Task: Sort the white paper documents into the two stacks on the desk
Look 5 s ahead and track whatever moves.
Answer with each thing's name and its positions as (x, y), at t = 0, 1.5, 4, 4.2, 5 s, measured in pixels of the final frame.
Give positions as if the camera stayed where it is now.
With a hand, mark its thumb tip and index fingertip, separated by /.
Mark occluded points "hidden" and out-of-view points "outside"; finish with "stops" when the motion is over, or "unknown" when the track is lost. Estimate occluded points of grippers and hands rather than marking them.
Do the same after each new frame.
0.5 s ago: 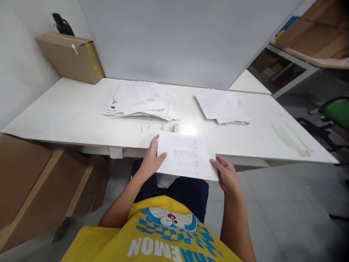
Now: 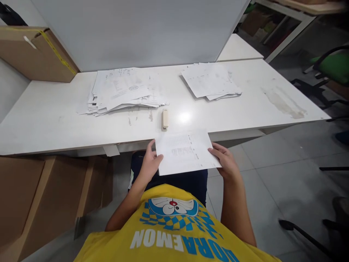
white printed document: (185, 152) (203, 138) (212, 81) stops
white document with oval stamp: (124, 87) (124, 87) (124, 87) (124, 87) (137, 104)
left hand: (163, 152)/(154, 138) (157, 132)/(169, 122) (160, 134)/(166, 121) (141, 120)/(142, 105) (123, 117)/(131, 112)
right hand: (207, 147)/(204, 142) (226, 140)/(226, 136) unknown

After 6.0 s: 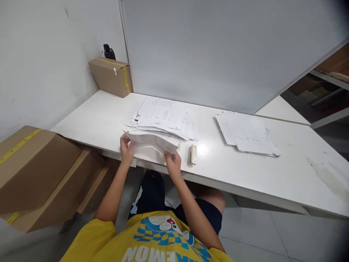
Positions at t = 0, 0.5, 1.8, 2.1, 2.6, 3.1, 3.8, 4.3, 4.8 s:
white document with oval stamp: (152, 141) (199, 188) (227, 180) (228, 179) (293, 152) (258, 131) stops
white document with printed table: hidden hidden hidden hidden hidden hidden (171, 116) (167, 115) (162, 114)
left hand: (133, 141)/(129, 134) (170, 177)/(167, 165) (182, 162)/(203, 156) (182, 163)/(200, 157) (183, 163)/(201, 155) (183, 164)/(202, 156) (158, 131)/(163, 128) (155, 126)/(153, 115) (150, 126)/(152, 117)
right hand: (166, 151)/(164, 149) (218, 194)/(210, 190) (242, 182)/(236, 181) (242, 181)/(235, 179) (306, 178)/(307, 177) (252, 138)/(260, 137) (245, 142)/(247, 137) (245, 143)/(246, 139) (244, 143)/(244, 139)

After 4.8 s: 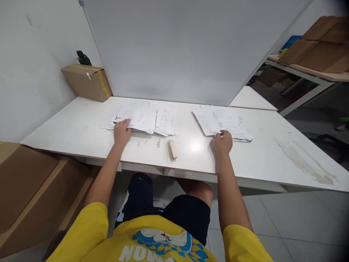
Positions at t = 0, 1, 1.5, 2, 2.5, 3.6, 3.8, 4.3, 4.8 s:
white document with printed table: (139, 116) (155, 122) (176, 112) (211, 135) (245, 159) (233, 154) (230, 170) (194, 173) (193, 173)
left hand: (129, 128)/(130, 120) (143, 134)/(147, 123) (141, 129)/(144, 122) (142, 124)/(139, 115) (210, 152)/(208, 136) (206, 151)/(206, 147) (198, 169)/(198, 157) (179, 156)/(182, 147) (177, 155)/(182, 150)
right hand: (219, 134)/(219, 131) (171, 126)/(174, 125) (188, 115)/(190, 113) (228, 143)/(228, 141) (256, 167)/(259, 164) (244, 164)/(247, 165) (248, 178)/(249, 175) (214, 176)/(214, 170) (216, 178)/(216, 170)

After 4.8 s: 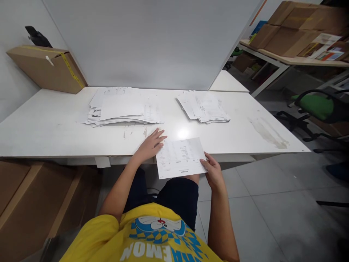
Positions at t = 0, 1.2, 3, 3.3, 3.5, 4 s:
white document with printed table: (181, 158) (221, 105) (206, 105) stops
right hand: (200, 158)/(200, 151) (228, 119)/(232, 120) unknown

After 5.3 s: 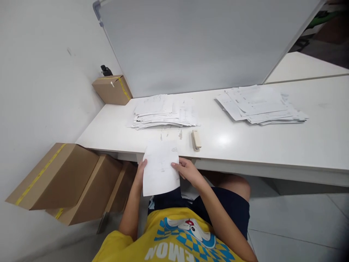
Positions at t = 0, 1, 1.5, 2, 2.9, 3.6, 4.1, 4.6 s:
white document with circled corner mark: (161, 167) (156, 134) (163, 130) (156, 133) (220, 161) (228, 161) (264, 148) (263, 96)
left hand: (147, 158)/(152, 156) (151, 137)/(148, 124) (149, 135)/(149, 133) (140, 131)/(138, 126) (192, 145)/(203, 138) (186, 142)/(203, 140) (187, 141)/(203, 137) (188, 138)/(196, 132)
right hand: (172, 162)/(170, 164) (168, 132)/(162, 133) (178, 134)/(182, 128) (171, 135)/(170, 132) (239, 168)/(239, 163) (249, 168)/(249, 163) (287, 161)/(293, 158) (269, 107)/(289, 106)

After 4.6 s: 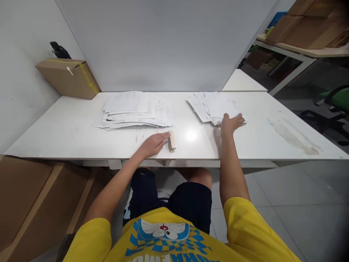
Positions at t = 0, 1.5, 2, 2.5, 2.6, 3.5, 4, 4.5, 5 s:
white document with handwriting: (126, 102) (122, 113) (121, 114) (116, 117) (116, 118) (122, 115) (119, 115) (129, 116) (151, 126)
left hand: (165, 143)/(172, 135) (132, 118)/(130, 116) (132, 118)/(130, 115) (132, 117)/(129, 114) (130, 116)/(129, 114) (120, 116)/(126, 116) (132, 120)/(132, 112) (138, 125)/(146, 121) (135, 126)/(129, 109)

